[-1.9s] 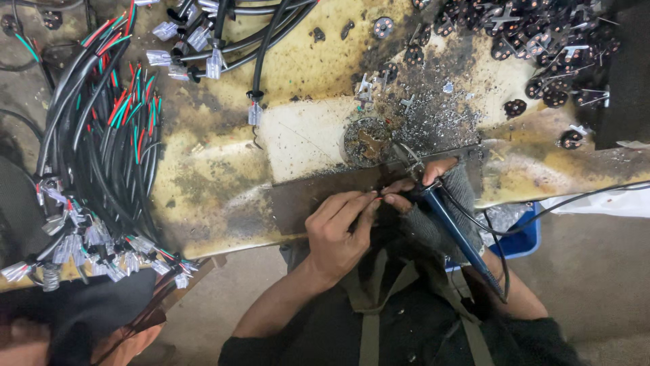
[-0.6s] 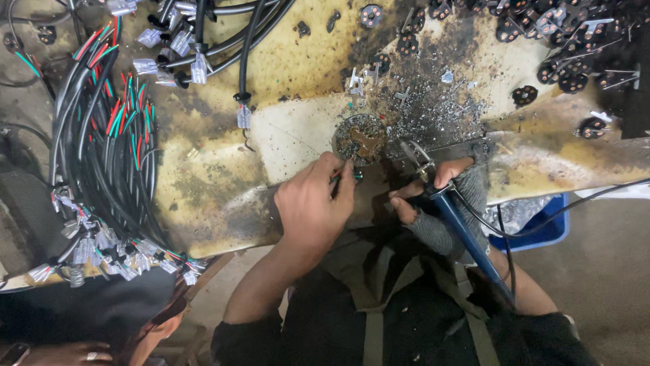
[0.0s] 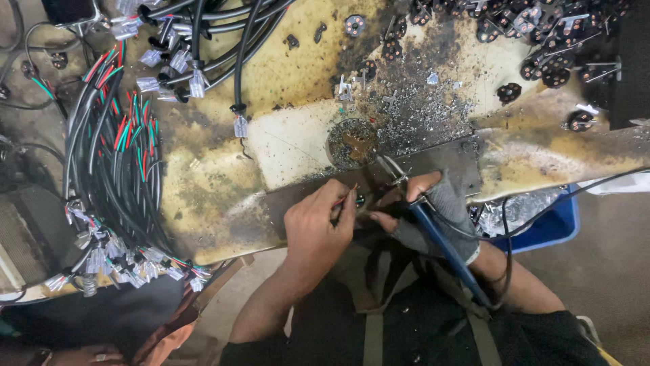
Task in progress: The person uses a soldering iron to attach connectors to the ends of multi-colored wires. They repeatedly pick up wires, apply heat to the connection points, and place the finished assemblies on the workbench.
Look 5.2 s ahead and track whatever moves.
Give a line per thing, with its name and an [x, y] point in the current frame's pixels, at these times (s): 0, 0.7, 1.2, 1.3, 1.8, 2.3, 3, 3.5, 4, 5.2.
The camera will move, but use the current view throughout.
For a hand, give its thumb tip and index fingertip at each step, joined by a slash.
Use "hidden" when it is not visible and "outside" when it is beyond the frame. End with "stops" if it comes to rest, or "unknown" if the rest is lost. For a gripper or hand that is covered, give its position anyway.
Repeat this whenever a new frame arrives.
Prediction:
blue-handled soldering iron: [432, 230] [408, 235] [415, 243] [419, 243] [434, 262] [428, 258] [448, 251] [450, 250] [417, 249] [458, 209]
black cable with colored wires and clear plug: [340, 208] [333, 223] [346, 207] stops
round black connector disc: [370, 206] [356, 208] [357, 205] [351, 202] [349, 204] [349, 202] [350, 203] [350, 209] [350, 201] [345, 207]
left hand: [354, 195]/[345, 199] [350, 222]/[350, 218] [349, 212]/[343, 206] [351, 208]/[343, 204] [348, 209]/[339, 205] [347, 208]/[340, 202] [347, 210]/[340, 203] [348, 213]/[339, 207] [348, 207]/[340, 202] [345, 212]/[335, 210]
right hand: [385, 222]/[408, 198] [379, 223]/[381, 208] [377, 217]/[396, 188] [381, 216]/[392, 205] [399, 239]/[403, 249] [399, 238]/[404, 235] [405, 234]/[411, 244] [403, 216]/[409, 215] [394, 226]/[412, 224] [402, 174]/[445, 161]

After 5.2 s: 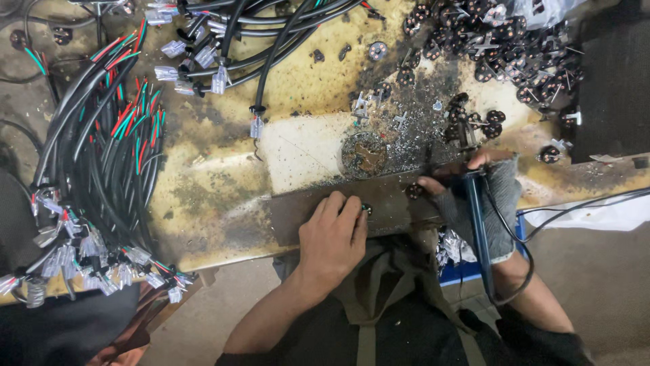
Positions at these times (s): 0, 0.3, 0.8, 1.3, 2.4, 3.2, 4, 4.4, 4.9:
blue-handled soldering iron: [476, 213] [447, 234] [450, 242] [430, 249] [433, 230] [432, 233] [435, 241] [433, 242] [477, 223]
black cable with colored wires and clear plug: [361, 210] [362, 210] [360, 213] [361, 211] [369, 210] [271, 32] stops
black cable with colored wires and clear plug: hidden hidden hidden hidden hidden hidden [115, 202] [176, 262] [361, 246]
round black connector disc with metal tab: [413, 190] [412, 193] [420, 199] [433, 188] [388, 203] [380, 201] stops
left hand: [365, 215]/[357, 211] [364, 217]/[356, 214] [362, 222]/[354, 218] [363, 219]/[355, 214] [374, 213]/[365, 209] [184, 194]/[117, 182] [148, 226]/[141, 233] [202, 265]/[205, 253] [352, 269]/[358, 273]
right hand: [424, 181]/[466, 170] [428, 213]/[435, 203] [422, 221]/[430, 203] [431, 231]/[411, 203] [389, 206]/[418, 188] [390, 212]/[393, 196] [390, 207]/[407, 195] [387, 208]/[408, 198] [418, 200]/[454, 180]

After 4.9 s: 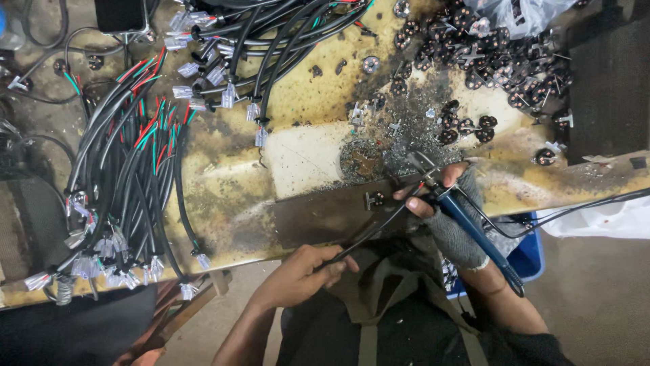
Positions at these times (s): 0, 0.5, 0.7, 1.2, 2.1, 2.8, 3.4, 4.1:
blue-handled soldering iron: [463, 221] [455, 227] [446, 230] [444, 225] [444, 231] [432, 227] [399, 236] [402, 229]
black cable with colored wires and clear plug: [355, 244] [360, 247] [350, 260] [346, 226] [350, 227] [339, 190] [329, 220] [332, 224]
round black connector disc with metal tab: [376, 199] [376, 199] [376, 199] [376, 199] [376, 199] [376, 199] [361, 208] [369, 205]
left hand: [347, 266]/[354, 271] [350, 268]/[362, 279] [347, 289]/[337, 291] [366, 212]/[366, 201] [372, 218]/[368, 208] [352, 177]/[344, 177] [347, 206]/[339, 203] [350, 209]/[345, 207]
right hand: [407, 200]/[440, 180] [399, 213]/[429, 190] [387, 222]/[405, 204] [398, 216]/[430, 188] [386, 215]/[418, 197] [396, 202]/[424, 191] [381, 227]/[379, 220] [381, 219]/[382, 209]

